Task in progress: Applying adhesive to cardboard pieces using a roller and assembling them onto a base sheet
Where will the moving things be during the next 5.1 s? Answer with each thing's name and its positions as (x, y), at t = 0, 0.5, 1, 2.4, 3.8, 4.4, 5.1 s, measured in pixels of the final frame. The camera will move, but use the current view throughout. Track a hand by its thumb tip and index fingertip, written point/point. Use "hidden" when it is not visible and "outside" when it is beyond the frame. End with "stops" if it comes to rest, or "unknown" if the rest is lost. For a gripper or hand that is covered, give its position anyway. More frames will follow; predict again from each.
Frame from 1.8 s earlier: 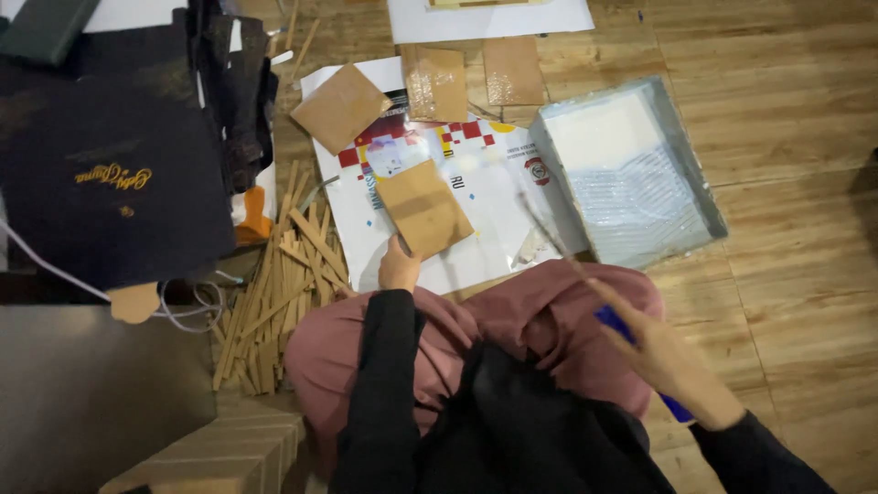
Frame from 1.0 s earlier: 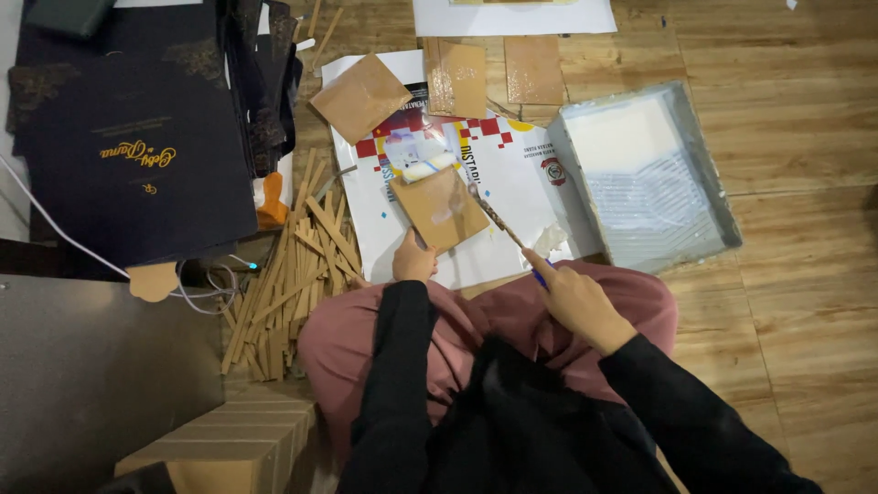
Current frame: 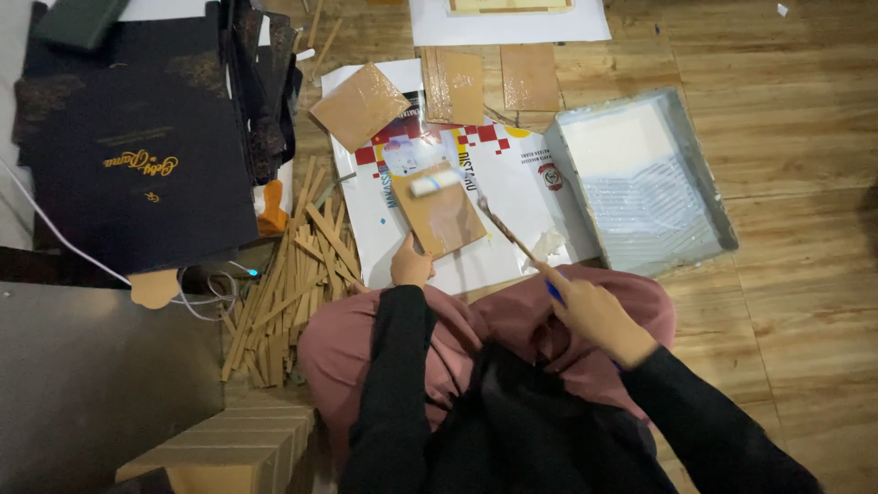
paint roller with blue handle: (516, 242) (627, 270) (690, 302) (677, 287) stops
stack of glued cardboard squares: (439, 210) (440, 208) (448, 202) (383, 119) (344, 159) stops
white printed poster sheet: (480, 182) (480, 182) (480, 182) (451, 188) (442, 178) (471, 178) (497, 150)
left hand: (428, 255)/(410, 234) (434, 244)/(419, 239) (451, 235)/(448, 234) (383, 182)/(373, 173) (354, 215)/(340, 208) (361, 217)/(345, 203) (354, 220)/(341, 208)
right hand: (552, 302)/(537, 264) (651, 339)/(653, 295) (698, 372)/(713, 359) (445, 307)/(437, 247) (405, 279)/(383, 254) (461, 223)/(466, 229) (560, 178)/(559, 184)

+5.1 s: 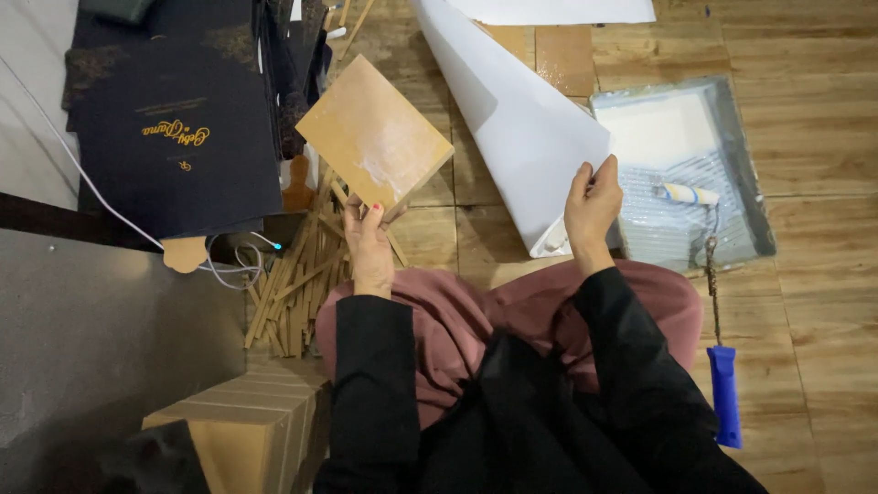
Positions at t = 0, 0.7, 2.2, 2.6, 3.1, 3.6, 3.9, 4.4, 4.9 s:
stack of glued cardboard squares: (375, 134) (380, 128) (378, 126) (378, 123) (368, 128) (357, 136) (347, 138) (379, 133) (419, 163)
white printed poster sheet: (528, 137) (535, 136) (495, 155) (493, 152) (490, 151) (484, 158) (479, 166) (480, 164) (480, 158)
left hand: (379, 203)/(366, 190) (380, 195)/(367, 181) (378, 191)/(366, 179) (378, 192)/(367, 180) (372, 194)/(358, 182) (364, 202)/(351, 192) (356, 203)/(343, 192) (383, 196)/(364, 184) (412, 207)/(400, 197)
right hand: (593, 168)/(591, 175) (614, 153)/(641, 131) (478, 247)/(470, 226) (473, 246)/(466, 226) (452, 246)/(449, 227) (446, 271)/(447, 255) (465, 223)/(459, 194) (457, 241)/(459, 202) (476, 264)/(478, 242)

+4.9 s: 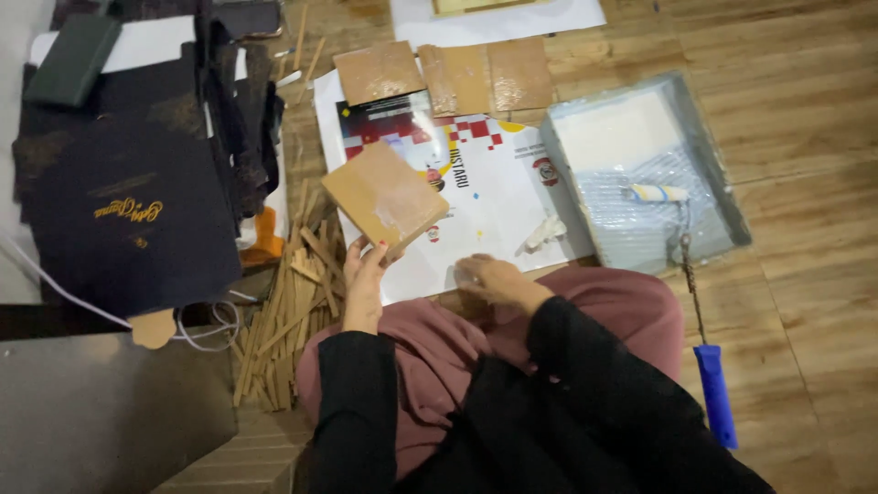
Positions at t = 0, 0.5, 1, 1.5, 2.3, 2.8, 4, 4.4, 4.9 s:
paint roller with blue handle: (693, 291) (692, 292) (696, 293) (733, 302) (735, 301) (725, 275) (723, 285) (724, 282) (708, 251)
stack of glued cardboard squares: (384, 196) (391, 217) (387, 221) (391, 224) stops
left hand: (383, 241)/(371, 231) (396, 241)/(380, 242) (392, 249)/(371, 261) (399, 256)/(377, 249) (402, 254)/(380, 245) (402, 251)/(380, 240) stops
right hand: (456, 287)/(457, 264) (678, 317)/(711, 300) (686, 336)/(703, 338) (753, 352)/(746, 369) (760, 340)/(763, 374) (746, 353)/(761, 314) (739, 358)/(736, 309) (742, 357)/(739, 307) (725, 323)/(720, 274)

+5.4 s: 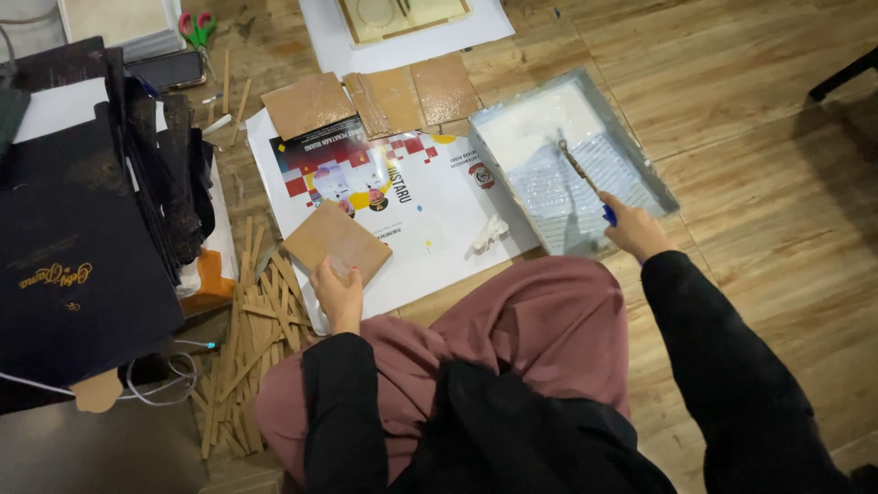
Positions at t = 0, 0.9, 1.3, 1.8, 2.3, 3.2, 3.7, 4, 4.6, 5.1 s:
paint roller with blue handle: (580, 173) (586, 196) (566, 173) (585, 208) (591, 196) stops
plain brown cardboard box: hidden hidden hidden hidden outside outside outside outside (816, 243) (709, 315)
left hand: (355, 272)/(329, 258) (548, 253)/(534, 248) (547, 245)/(530, 244) (519, 254)/(506, 243) outside outside outside outside (436, 327)/(430, 298) (557, 256)/(540, 253)
right hand: (611, 229)/(601, 197) (631, 255)/(613, 217) (604, 226)/(588, 193) (616, 270)/(636, 238) (304, 411)/(280, 406) outside outside outside/(200, 467) (868, 286)/(862, 266) (732, 343)/(731, 361)

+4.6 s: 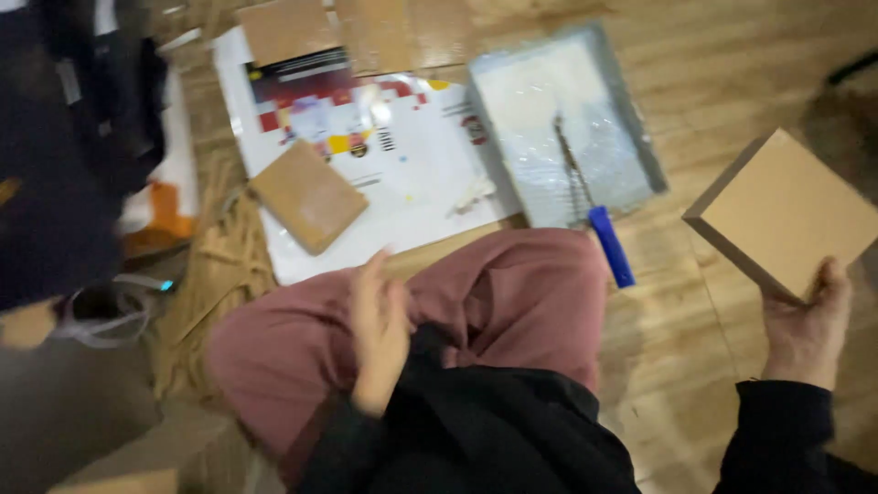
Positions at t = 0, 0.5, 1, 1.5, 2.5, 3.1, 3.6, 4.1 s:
paint roller with blue handle: (576, 172) (576, 172) (576, 172) (576, 172) (576, 172) (579, 148) (565, 139) (584, 130)
gray glue tray: (565, 130) (563, 121) (561, 113) (565, 113) (558, 115) stops
plain brown cardboard box: (785, 213) (673, 282) (627, 241) (613, 234) (623, 217) (610, 219) stops
left hand: (392, 285)/(386, 254) (530, 217)/(514, 214) (528, 201)/(510, 205) (538, 200)/(527, 201) (521, 216)/(502, 209) (469, 244)/(471, 226) (452, 286)/(448, 273) (452, 287)/(448, 273)
right hand: (828, 258)/(825, 238) (692, 310)/(689, 326) (630, 269)/(648, 264) (619, 250)/(623, 254) (621, 234)/(619, 242) (623, 224)/(624, 188) (620, 226)/(600, 175) (646, 214)/(631, 161)

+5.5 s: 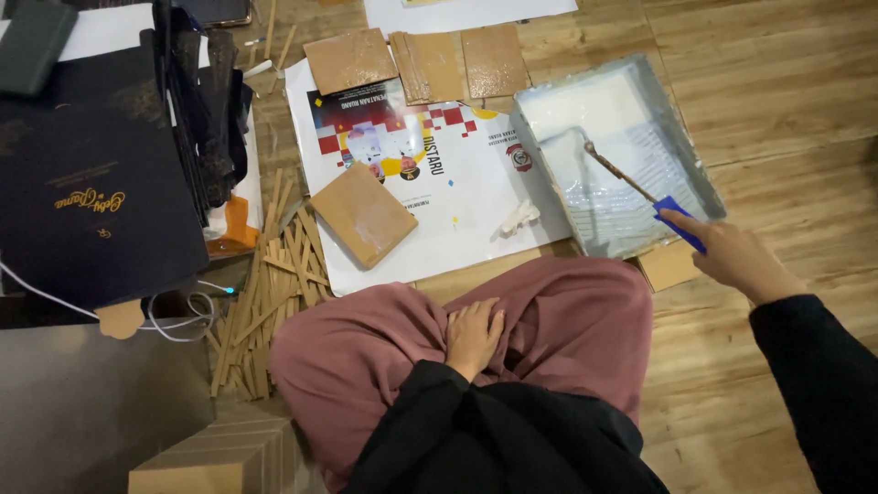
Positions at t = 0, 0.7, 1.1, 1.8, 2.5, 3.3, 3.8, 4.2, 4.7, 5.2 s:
paint roller with blue handle: (621, 176) (671, 180) (631, 177) (642, 186) (627, 159) (625, 154) (702, 158) (685, 138) (695, 166) (677, 144)
left hand: (499, 313)/(497, 300) (575, 255)/(556, 248) (606, 249)/(579, 237) (577, 255)/(569, 246) stops
right hand: (709, 255)/(662, 208) (742, 254)/(721, 208) (697, 251)/(671, 207) (724, 268)/(683, 218) (688, 230)/(662, 181) (676, 223)/(662, 186) (773, 230)/(742, 182) (724, 204)/(715, 164) (762, 241)/(735, 193) (720, 207)/(709, 164)

